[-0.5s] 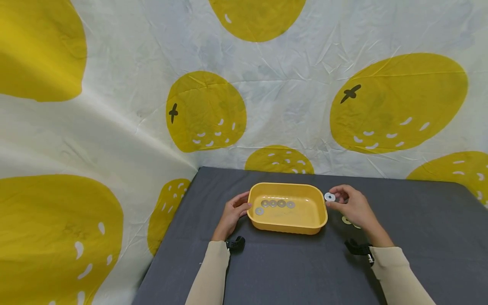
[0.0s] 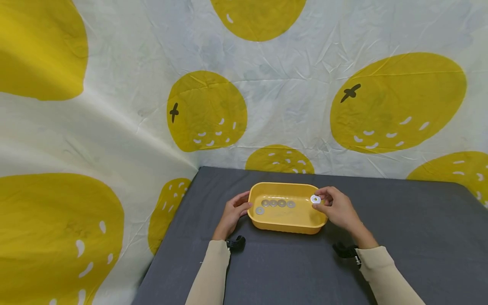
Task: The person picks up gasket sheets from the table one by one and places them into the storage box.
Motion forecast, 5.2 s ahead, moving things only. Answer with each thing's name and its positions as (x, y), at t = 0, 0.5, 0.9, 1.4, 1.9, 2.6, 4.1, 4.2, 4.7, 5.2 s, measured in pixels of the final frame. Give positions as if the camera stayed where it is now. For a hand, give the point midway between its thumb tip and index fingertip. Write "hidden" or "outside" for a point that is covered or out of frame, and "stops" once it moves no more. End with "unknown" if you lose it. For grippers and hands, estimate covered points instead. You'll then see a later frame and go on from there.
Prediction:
silver metal ring gasket: (316, 199) (304, 198) (295, 197) (284, 197) (277, 198) (269, 199) (268, 208) stops
right hand: (320, 201) (309, 201) (299, 199) (288, 199) (281, 200) (274, 201) (273, 210) (273, 210) (282, 191) (331, 188)

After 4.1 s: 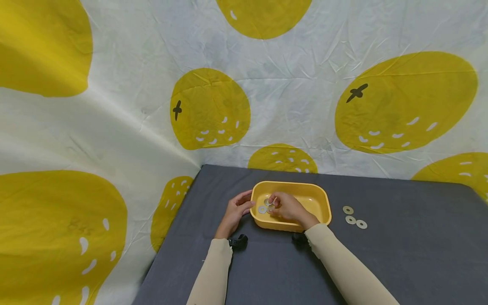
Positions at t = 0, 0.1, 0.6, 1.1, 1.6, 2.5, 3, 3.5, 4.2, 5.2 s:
silver metal ring gasket: (348, 210) (348, 210) (348, 210) (348, 210) (348, 210) (348, 210) (349, 210) (351, 208) (353, 203) (340, 196)
right hand: (275, 210) (276, 210) (285, 191) (335, 189) (353, 200) (354, 210) (354, 211) (357, 210) (356, 205) (342, 199)

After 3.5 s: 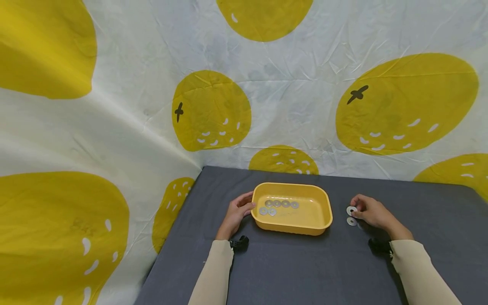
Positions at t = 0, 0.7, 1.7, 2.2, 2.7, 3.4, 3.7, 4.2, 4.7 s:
silver metal ring gasket: (352, 210) (353, 205) (340, 198) (332, 197) (323, 194) (311, 194) (305, 195) (296, 196) (287, 199)
right hand: (357, 211) (356, 207) (343, 200) (336, 198) (327, 196) (315, 196) (310, 197) (300, 199) (290, 202)

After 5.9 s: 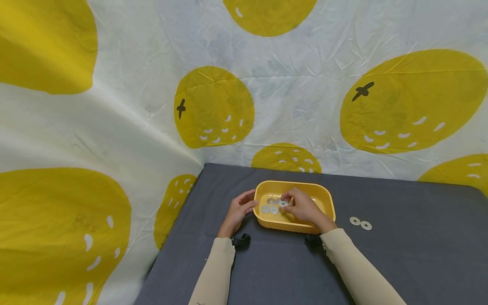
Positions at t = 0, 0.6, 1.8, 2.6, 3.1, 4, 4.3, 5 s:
right hand: (287, 206) (286, 208) (299, 190) (357, 203) (361, 220) (361, 223) (361, 222) (356, 217)

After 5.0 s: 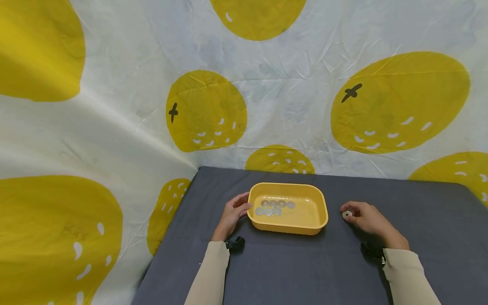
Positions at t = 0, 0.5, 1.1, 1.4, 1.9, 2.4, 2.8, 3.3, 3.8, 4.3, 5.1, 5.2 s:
silver metal ring gasket: (347, 214) (344, 208) (343, 204) (342, 202) (342, 201) (338, 200) (331, 199) (317, 201) (306, 204) (294, 202) (273, 205) (271, 206)
right hand: (349, 216) (348, 211) (348, 207) (347, 205) (346, 203) (342, 202) (335, 201) (322, 203) (311, 207) (298, 205) (276, 209) (274, 209)

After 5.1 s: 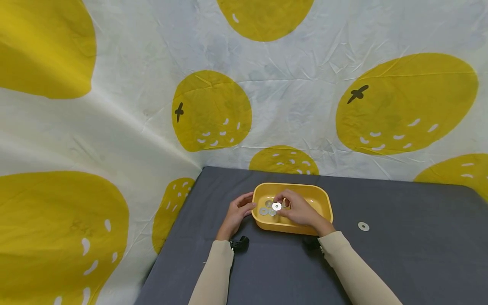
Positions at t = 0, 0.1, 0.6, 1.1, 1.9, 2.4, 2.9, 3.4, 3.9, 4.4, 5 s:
silver metal ring gasket: (277, 206) (275, 207) (268, 211) (265, 215) stops
silver metal ring gasket: (364, 226) (364, 226) (364, 226) (364, 226) (364, 226) (364, 226) (364, 226) (364, 225) (365, 224) (364, 224) (358, 216)
right hand: (280, 209) (278, 209) (271, 214) (269, 217) (286, 198) (338, 195) (363, 217) (369, 227) (369, 227) (365, 225) (362, 219)

